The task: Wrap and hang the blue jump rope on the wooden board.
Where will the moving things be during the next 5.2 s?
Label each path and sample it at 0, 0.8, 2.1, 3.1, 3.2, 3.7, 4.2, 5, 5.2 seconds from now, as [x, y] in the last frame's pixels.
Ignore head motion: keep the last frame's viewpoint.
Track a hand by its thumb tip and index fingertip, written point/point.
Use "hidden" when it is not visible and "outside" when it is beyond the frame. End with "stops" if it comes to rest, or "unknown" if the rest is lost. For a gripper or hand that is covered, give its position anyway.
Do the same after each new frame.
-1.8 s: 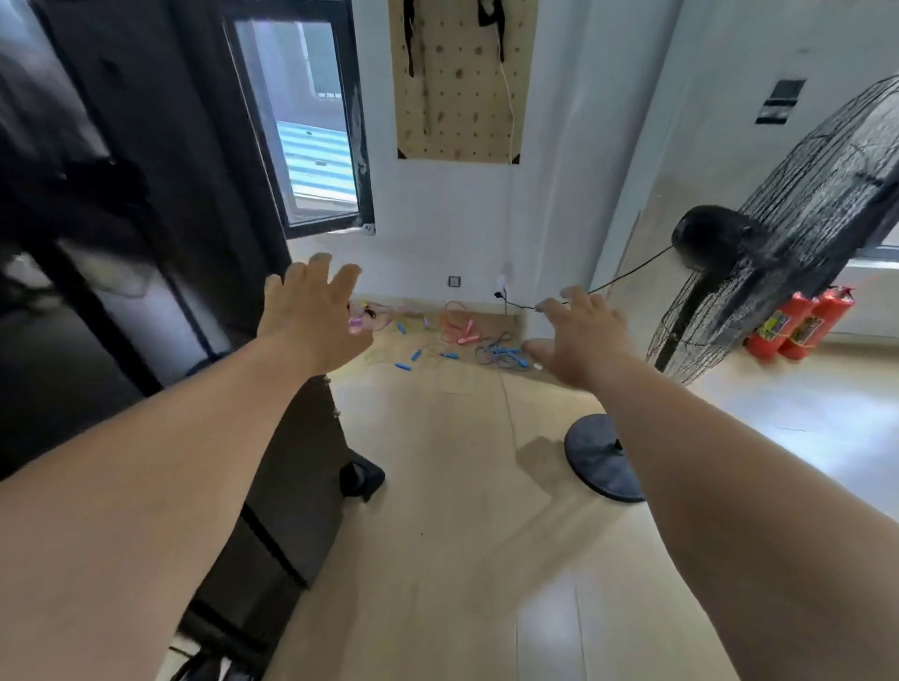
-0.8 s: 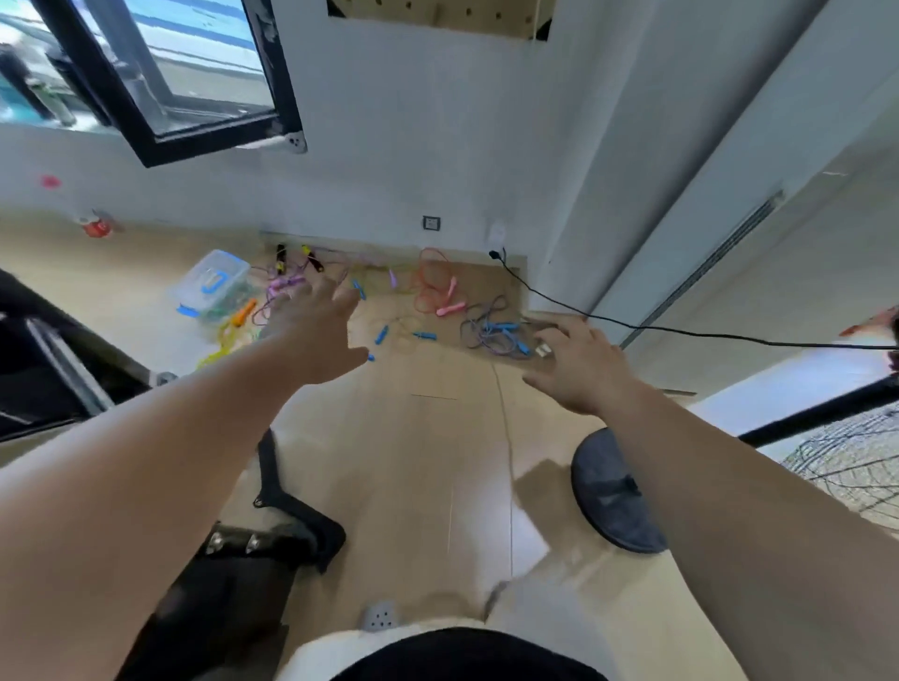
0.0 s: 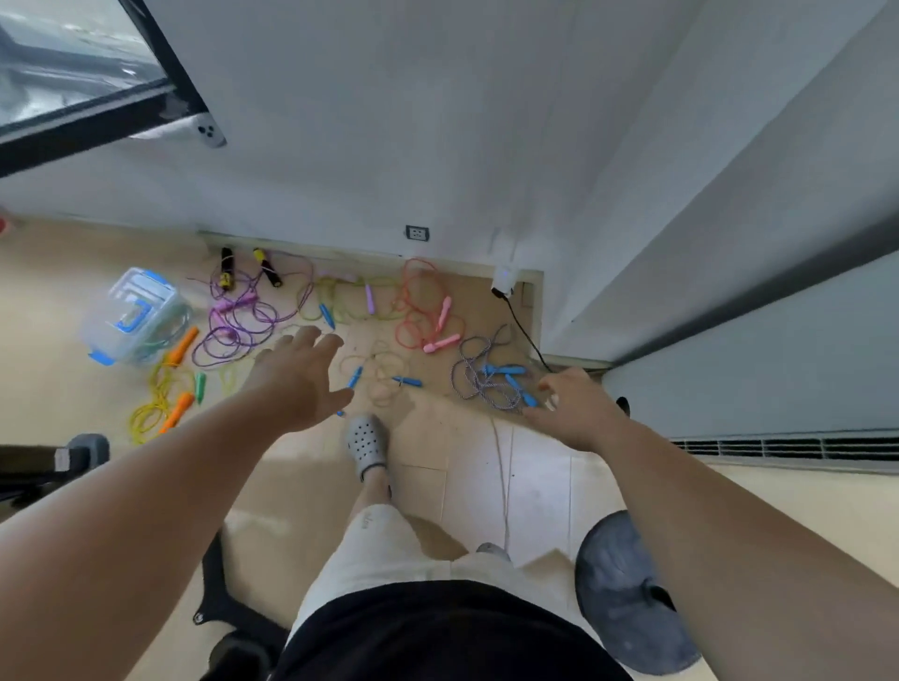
blue-handled jump rope with striped cord: [494, 376] [494, 376] [486, 366] [398, 180] [382, 167] [389, 181] [320, 186] [99, 199] [81, 163]
left hand: [352, 392]/[337, 337] [430, 327]/[430, 308] [477, 351]/[481, 353] [399, 183]/[403, 177] [391, 177]/[397, 164] [323, 155]/[324, 139] [280, 149]/[296, 132] [23, 205]/[65, 217] [73, 203]/[43, 179]
right hand: [521, 410]/[538, 392] [477, 350]/[490, 352] [495, 382]/[504, 386] [504, 199]/[497, 194] [502, 156]/[496, 150] [486, 222]/[454, 167] [364, 194]/[362, 145] [37, 196]/[2, 95] outside

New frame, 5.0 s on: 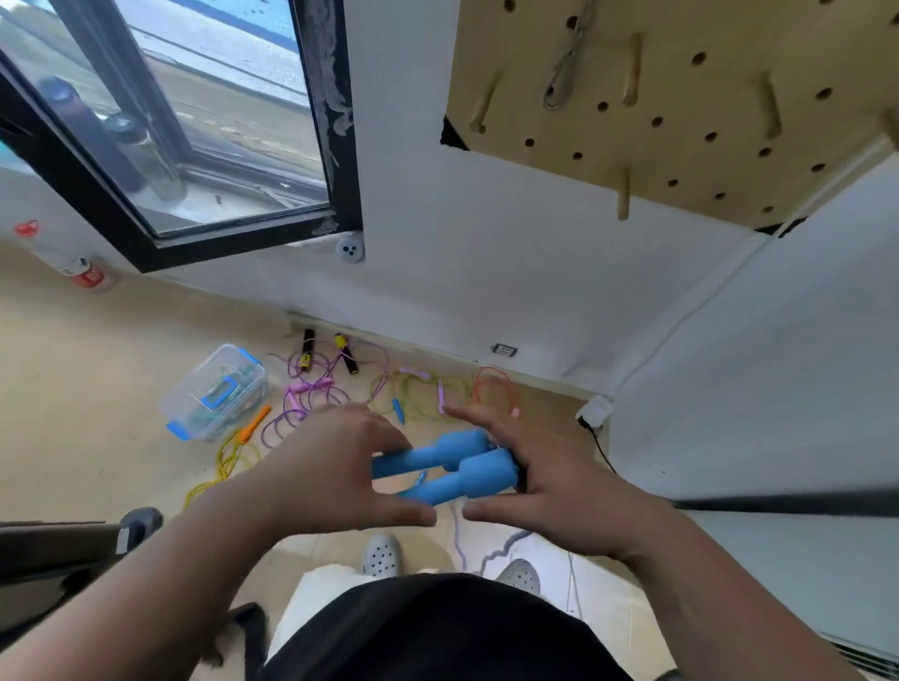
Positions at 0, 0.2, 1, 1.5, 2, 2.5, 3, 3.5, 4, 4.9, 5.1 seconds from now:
blue-handled jump rope with striped cord: [449, 469] [433, 431] [357, 415] [299, 371] [280, 342] [269, 355] [273, 378] [308, 390] [376, 432] [611, 397] [630, 396]
left hand: [437, 511]/[401, 470] [416, 463]/[407, 448] [400, 413]/[406, 404] [307, 304]/[316, 328] [331, 329]/[311, 311] [304, 336]/[319, 304] [298, 348]/[300, 348] [341, 373]/[360, 355] [383, 427]/[366, 361] [583, 401]/[588, 378] [593, 405]/[597, 386]
right hand: [457, 508]/[437, 411] [410, 473]/[439, 346] [397, 360]/[398, 397] [361, 404]/[331, 354] [366, 392]/[332, 335] [315, 396]/[315, 389] [333, 441]/[373, 369] [335, 465]/[342, 420] [414, 460]/[417, 436] [617, 411]/[622, 393] [662, 412]/[634, 373]

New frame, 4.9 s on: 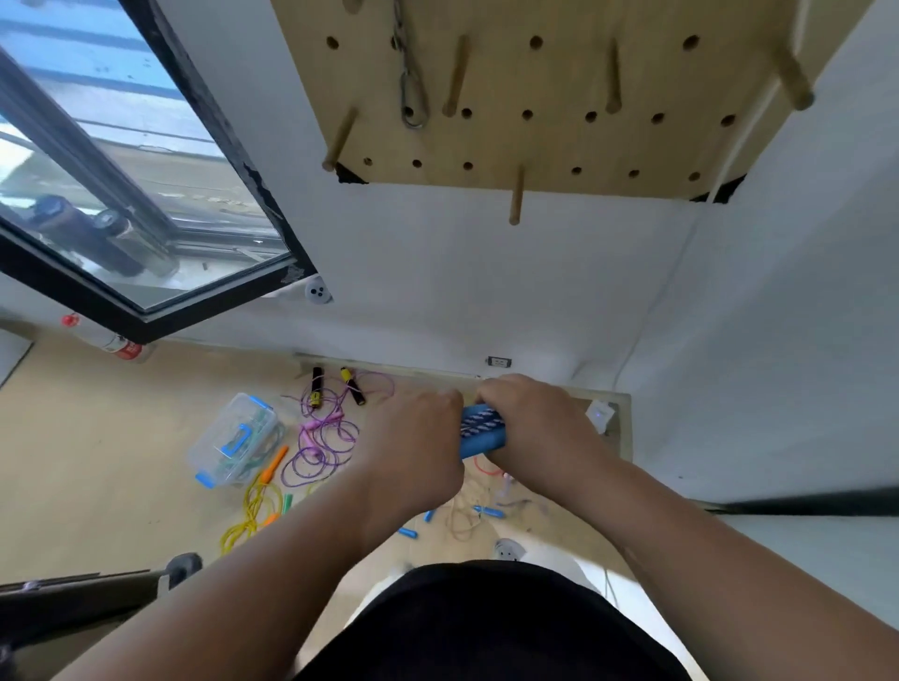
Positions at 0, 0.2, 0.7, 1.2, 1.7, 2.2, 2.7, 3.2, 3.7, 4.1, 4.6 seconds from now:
blue-handled jump rope with striped cord: [478, 428] [497, 425] [504, 433] [510, 470] [477, 394] [502, 394] [541, 480] [488, 392] [521, 417] [511, 450] [497, 398]
left hand: [448, 437]/[453, 410] [460, 440]/[462, 418] [490, 469]/[488, 450] [462, 472]/[471, 456] [460, 432]/[455, 413] [505, 455]/[498, 430] [495, 499]/[492, 480] [463, 434]/[459, 419] [533, 502]/[523, 463] [482, 490]/[478, 470] [493, 454]/[486, 434]
right hand: [488, 443]/[483, 425] [509, 445]/[510, 397] [559, 451]/[575, 460] [544, 409]/[564, 425] [559, 416]/[530, 405] [601, 404]/[550, 418] [535, 396]/[542, 406] [552, 408]/[523, 402] [569, 407]/[569, 431] [492, 379]/[505, 389] [548, 406]/[547, 382]

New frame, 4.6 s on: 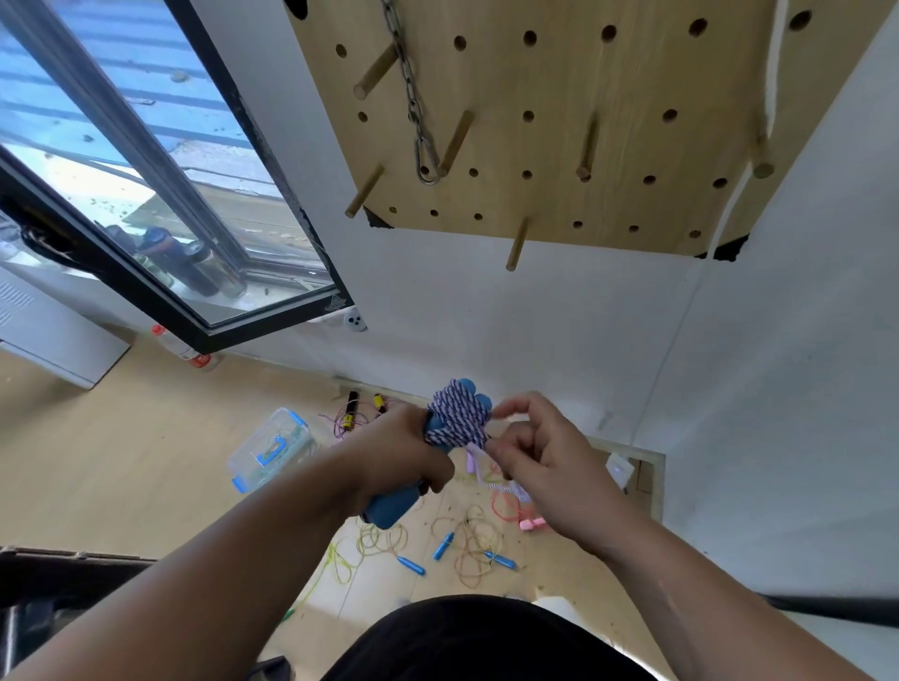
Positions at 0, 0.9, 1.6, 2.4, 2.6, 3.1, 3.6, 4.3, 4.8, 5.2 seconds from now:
blue-handled jump rope with striped cord: [447, 425] [438, 387] [459, 440] [492, 415] [495, 398] [495, 367] [497, 366] [500, 349] [510, 359] [517, 354]
left hand: [440, 478]/[436, 458] [453, 452]/[442, 428] [434, 466]/[430, 454] [479, 489]/[488, 473] [505, 457]/[492, 434] [474, 397]/[465, 378] [476, 379]/[494, 377] [465, 372]/[470, 369] [470, 358]/[449, 347] [497, 417]/[470, 343]
right hand: [490, 438]/[489, 415] [494, 405]/[481, 430] [447, 388]/[469, 410] [479, 444]/[479, 415] [487, 410]/[484, 392] [510, 368]/[511, 386] [524, 370]/[513, 377] [517, 359]/[505, 356] [520, 359]/[507, 383] [529, 359]/[520, 392]

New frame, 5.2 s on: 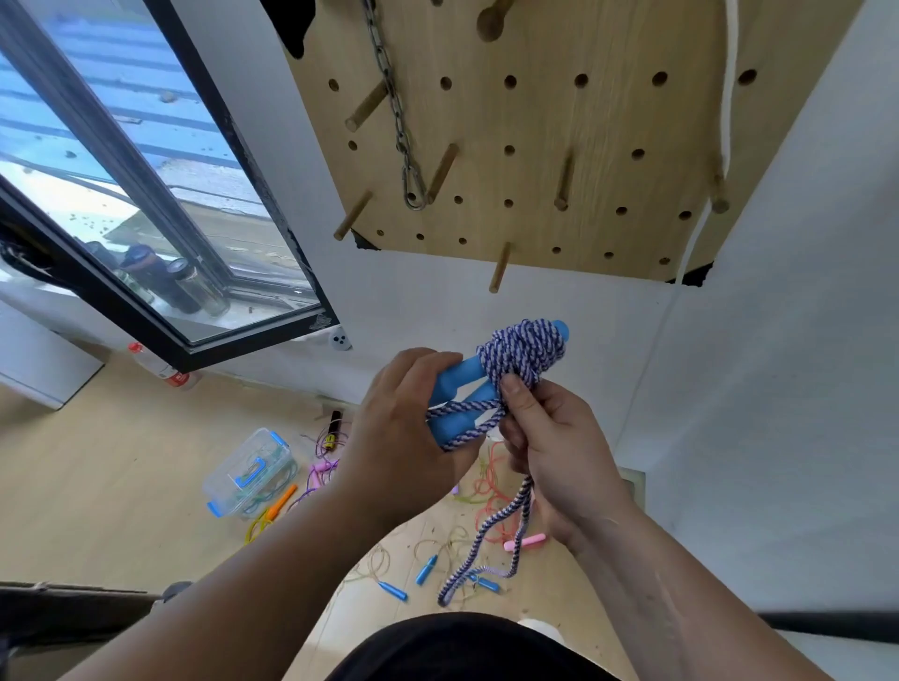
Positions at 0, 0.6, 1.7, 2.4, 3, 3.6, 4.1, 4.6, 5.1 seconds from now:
blue-handled jump rope with striped cord: [499, 372] [498, 388] [445, 384] [286, 401] [170, 401] [131, 381] [140, 373] [142, 380] [158, 374]
left hand: [480, 433]/[455, 362] [465, 399]/[509, 412] [413, 415]/[417, 413] [271, 470]/[264, 396] [113, 429]/[178, 431] [96, 388]/[143, 427] [138, 435]/[125, 376] [108, 385]/[155, 411] [141, 376]/[176, 413]
right hand: [510, 378]/[502, 409] [500, 404]/[493, 409] [457, 407]/[437, 412] [293, 400]/[296, 447] [174, 416]/[179, 444] [145, 395]/[133, 417] [150, 385]/[120, 413] [143, 400]/[144, 420] [145, 389]/[140, 397]

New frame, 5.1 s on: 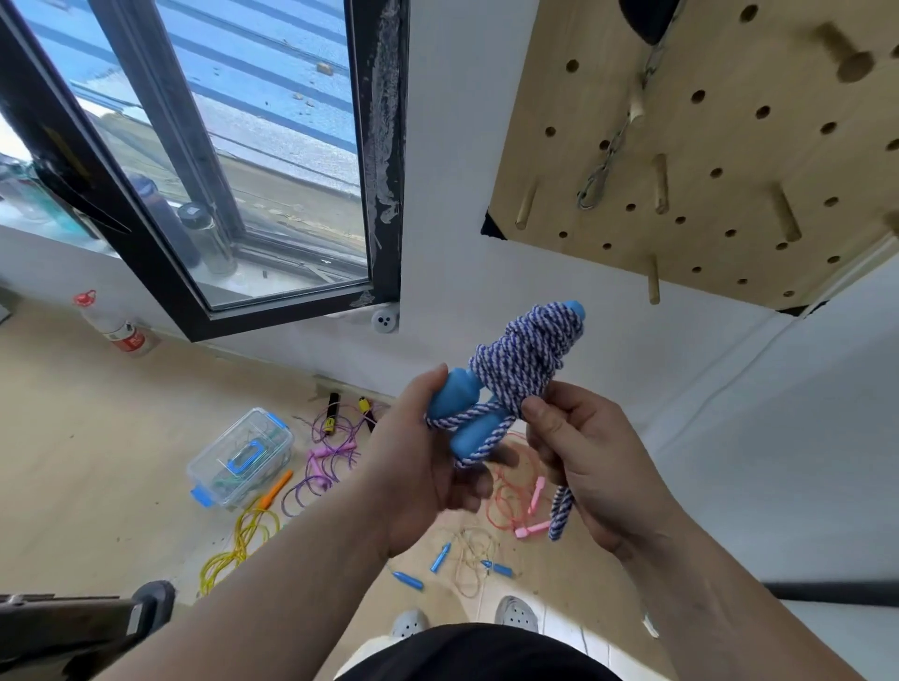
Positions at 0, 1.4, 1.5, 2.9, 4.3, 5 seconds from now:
blue-handled jump rope with striped cord: [508, 375] [520, 384] [523, 383] [539, 393] [479, 465] [494, 475]
left hand: [456, 372]/[504, 418] [502, 413]/[465, 385] [522, 455]/[477, 382] [549, 429]/[525, 424] [530, 423]/[510, 391] [512, 437]/[523, 411]
right hand: [529, 395]/[513, 403] [514, 406]/[533, 436] [513, 399]/[536, 433] [576, 386]/[576, 385] [526, 420]/[506, 394] [546, 406]/[552, 416]

